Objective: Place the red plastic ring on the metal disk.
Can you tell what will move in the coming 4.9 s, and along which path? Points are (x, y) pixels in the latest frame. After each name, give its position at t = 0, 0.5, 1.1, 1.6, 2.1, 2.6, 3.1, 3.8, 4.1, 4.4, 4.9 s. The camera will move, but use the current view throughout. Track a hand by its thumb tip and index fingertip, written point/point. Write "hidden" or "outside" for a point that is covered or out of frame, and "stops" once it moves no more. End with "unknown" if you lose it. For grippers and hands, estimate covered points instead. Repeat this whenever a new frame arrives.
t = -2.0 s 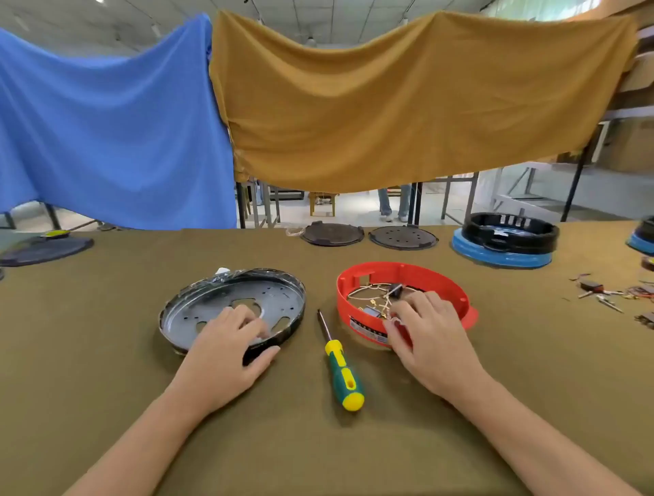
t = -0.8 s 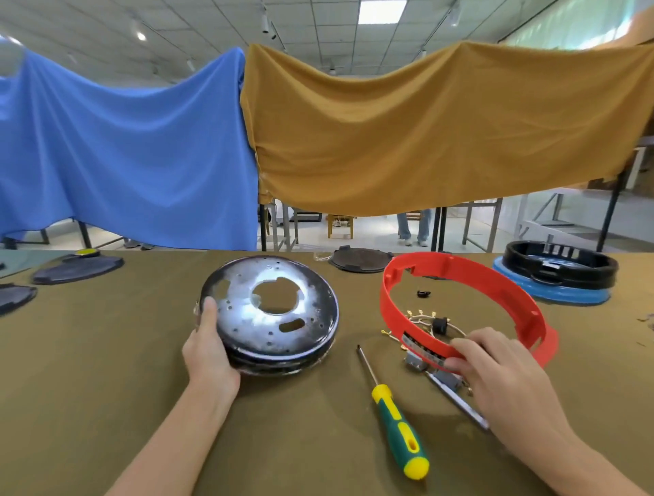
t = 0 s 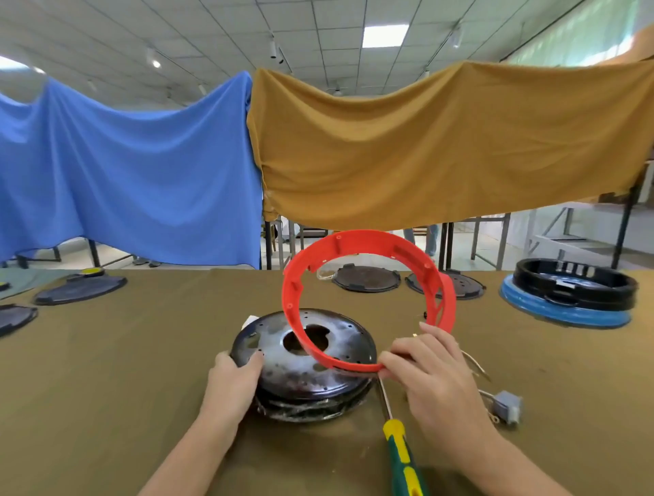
perforated metal disk with black rim: (305, 363) (313, 367) (313, 367) (313, 367) (313, 367) (313, 367) (313, 367) (313, 367) (313, 367) (315, 358) (308, 325)
red plastic ring: (368, 301) (350, 310) (342, 296) (336, 317) (316, 339) (312, 337) (312, 345) (318, 349) (314, 351) (316, 346) (309, 326)
left hand: (262, 352)/(249, 362) (274, 319)/(289, 320) (259, 314)/(274, 304) (265, 317)/(267, 301) (247, 322)/(266, 337) (249, 335)/(257, 346) (257, 354)/(256, 357) (266, 352)/(266, 336) (262, 342)/(261, 330) (265, 343)/(261, 324) (265, 333)/(253, 313)
right hand: (391, 352)/(388, 359) (385, 354)/(379, 359) (385, 339)/(392, 309) (404, 329)/(386, 356) (379, 345)/(362, 353) (380, 326)/(363, 363) (380, 326)/(356, 344) (381, 331)/(365, 328) (375, 336)/(363, 339) (373, 338)/(360, 331) (376, 342)/(375, 309)

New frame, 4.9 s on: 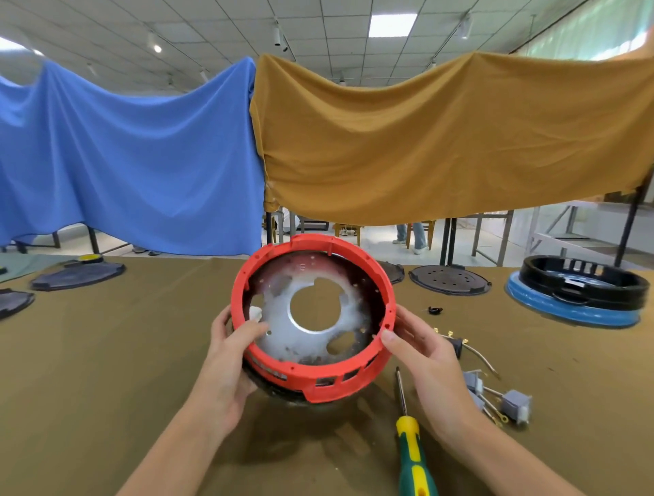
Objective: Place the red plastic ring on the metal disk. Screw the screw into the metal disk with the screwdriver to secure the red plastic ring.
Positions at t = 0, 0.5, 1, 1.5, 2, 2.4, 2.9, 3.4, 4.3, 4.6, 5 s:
perforated metal disk with black rim: (314, 317) (280, 292) (310, 283) (321, 312) (266, 282) (240, 281) (273, 277) (307, 320) (338, 308) (341, 319) (340, 323)
red plastic ring: (313, 318) (302, 294) (341, 320) (343, 354) (316, 357) (322, 351) (320, 374) (325, 389) stops
left hand: (267, 324)/(255, 303) (253, 323)/(226, 261) (308, 361)/(309, 288) (293, 325)/(294, 323) (221, 291)/(228, 302) (193, 288)/(208, 303) (246, 298)/(243, 320) (326, 347)/(308, 346) (324, 356)/(316, 359) (329, 360)/(323, 358) (333, 365)/(328, 361)
right hand: (383, 336)/(382, 302) (368, 350)/(369, 314) (419, 303)/(382, 306) (385, 345)/(369, 339) (364, 368)/(350, 348) (360, 387)/(348, 365) (362, 426)/(376, 456) (402, 340)/(395, 340) (489, 307)/(476, 298) (482, 400)/(481, 403) (531, 458)/(519, 457)

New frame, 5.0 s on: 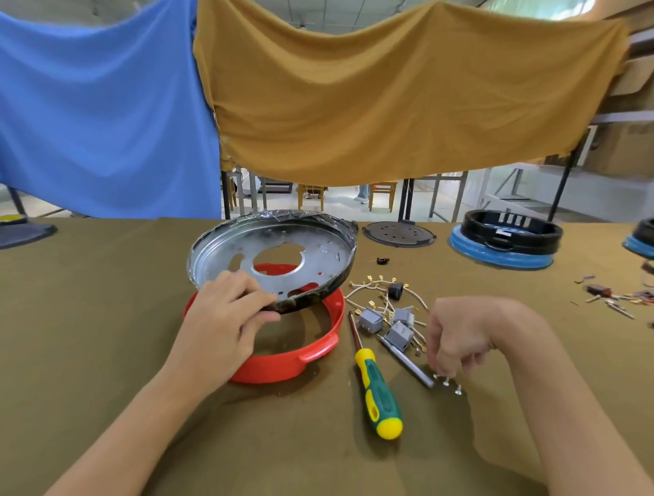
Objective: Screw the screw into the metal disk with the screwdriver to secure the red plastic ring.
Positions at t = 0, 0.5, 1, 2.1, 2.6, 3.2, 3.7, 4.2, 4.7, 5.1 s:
perforated metal disk with black rim: (274, 261) (275, 260) (274, 230) (323, 204) (311, 211) (310, 215) (305, 210) (285, 213) (295, 213) (348, 202)
left hand: (274, 305)/(272, 304) (276, 305)/(274, 301) (257, 293)/(266, 299) (256, 282)/(266, 312) (266, 283)/(272, 312) (272, 286)/(276, 316) (253, 278)/(268, 307) (259, 277)/(260, 297) (267, 275)/(267, 271) (205, 320)/(203, 313)
right hand: (447, 371)/(436, 371) (431, 364)/(432, 372) (358, 265)/(355, 256) (317, 301)/(307, 305) (311, 297)/(302, 301) (305, 296)/(313, 298) (308, 288)/(300, 291) (314, 303)/(299, 288) (310, 292)/(301, 284) (350, 257)/(351, 264)

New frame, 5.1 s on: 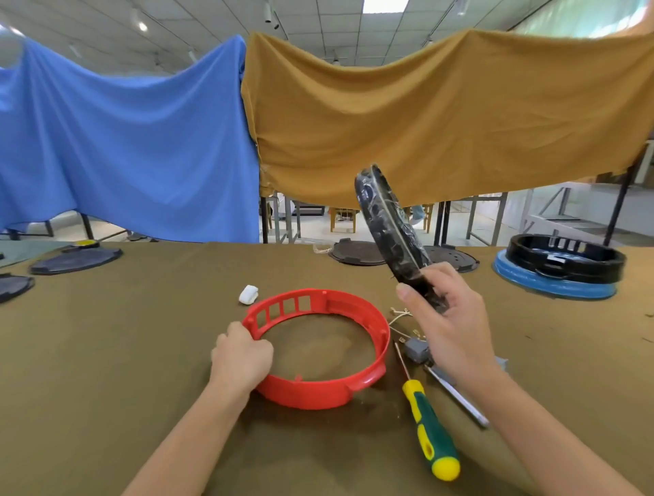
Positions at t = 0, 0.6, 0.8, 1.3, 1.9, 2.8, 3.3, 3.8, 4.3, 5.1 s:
perforated metal disk with black rim: (395, 233) (397, 231) (390, 230) (367, 240) (344, 272) (335, 295) (317, 308) (329, 312) (334, 304) (333, 302)
red plastic ring: (317, 348) (301, 282) (316, 263) (307, 268) (327, 309) (327, 330) (313, 351) (322, 355) (312, 370) (303, 336)
left hand: (255, 343)/(252, 336) (257, 282)/(255, 284) (253, 274)/(261, 261) (252, 277)/(263, 262) (264, 285)/(283, 274) (264, 299)/(283, 286) (257, 302)/(272, 298) (261, 317)/(268, 307) (279, 316)/(275, 292) (260, 276)/(283, 293)
right hand: (398, 287)/(399, 294) (401, 283)/(399, 283) (397, 291)/(391, 286) (374, 315)/(370, 313) (366, 322)/(366, 329) (355, 344)/(358, 352) (331, 365)/(324, 366) (322, 366)/(321, 367) (333, 389)/(325, 383) (334, 367)/(327, 364)

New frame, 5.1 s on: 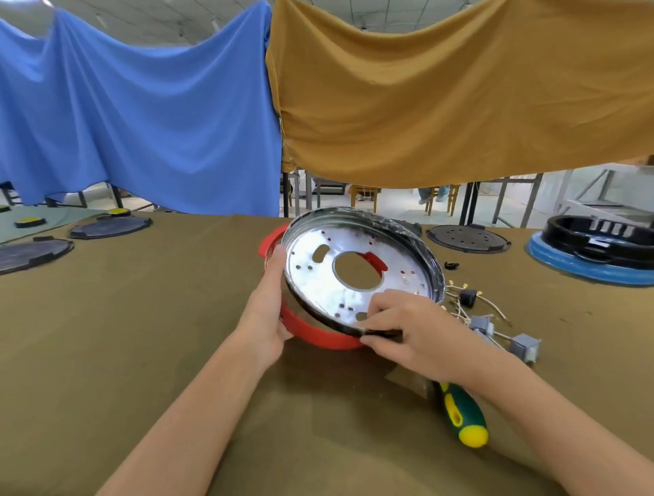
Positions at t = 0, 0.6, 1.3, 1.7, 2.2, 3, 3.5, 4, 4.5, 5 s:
perforated metal disk with black rim: (362, 272) (346, 278) (336, 282) (332, 282) (329, 281) (340, 279) (370, 272) (365, 269) (366, 272) (368, 275)
red plastic ring: (329, 305) (336, 319) (339, 327) (339, 327) (338, 328) (341, 330) (365, 322) stops
green and yellow screwdriver: (459, 407) (459, 407) (459, 407) (459, 407) (459, 407) (459, 407) (459, 407) (459, 407) (459, 407) (456, 353)
left hand: (288, 242)/(309, 263) (288, 282)/(295, 274) (278, 289)/(270, 281) (278, 289)/(265, 280) (283, 293)/(270, 283) (299, 298)/(288, 278) (319, 282)/(327, 269) (325, 291)/(322, 266) (324, 291)/(320, 266) (325, 297)/(320, 277)
right hand: (360, 336)/(353, 333) (349, 324)/(368, 334) (342, 310)/(351, 318) (340, 307)/(336, 316) (352, 299)/(343, 312) (337, 312)/(337, 318) (346, 293)/(346, 303) (342, 299)/(342, 303) (338, 297)/(346, 299) (426, 377)/(468, 383)

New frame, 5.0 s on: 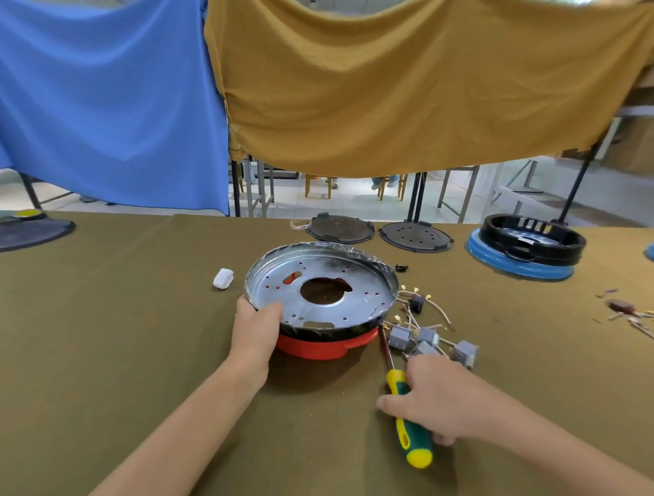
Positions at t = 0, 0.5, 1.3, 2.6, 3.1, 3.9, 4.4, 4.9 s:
green and yellow screwdriver: (405, 407) (453, 322) (342, 213) (322, 234) (316, 235) (309, 237) (314, 239) (313, 241)
left hand: (279, 318)/(273, 296) (274, 312)/(272, 296) (273, 306)/(271, 280) (269, 312)/(269, 277) (273, 310)/(266, 272) (268, 290)/(289, 271) (267, 301)/(279, 286) (270, 308)/(271, 278)
right hand: (379, 398)/(416, 400) (447, 320)/(436, 337) (338, 172)/(347, 161) (310, 197)/(316, 184) (299, 204)/(305, 185) (283, 206)/(295, 195) (304, 199)/(296, 189) (304, 200)/(290, 183)

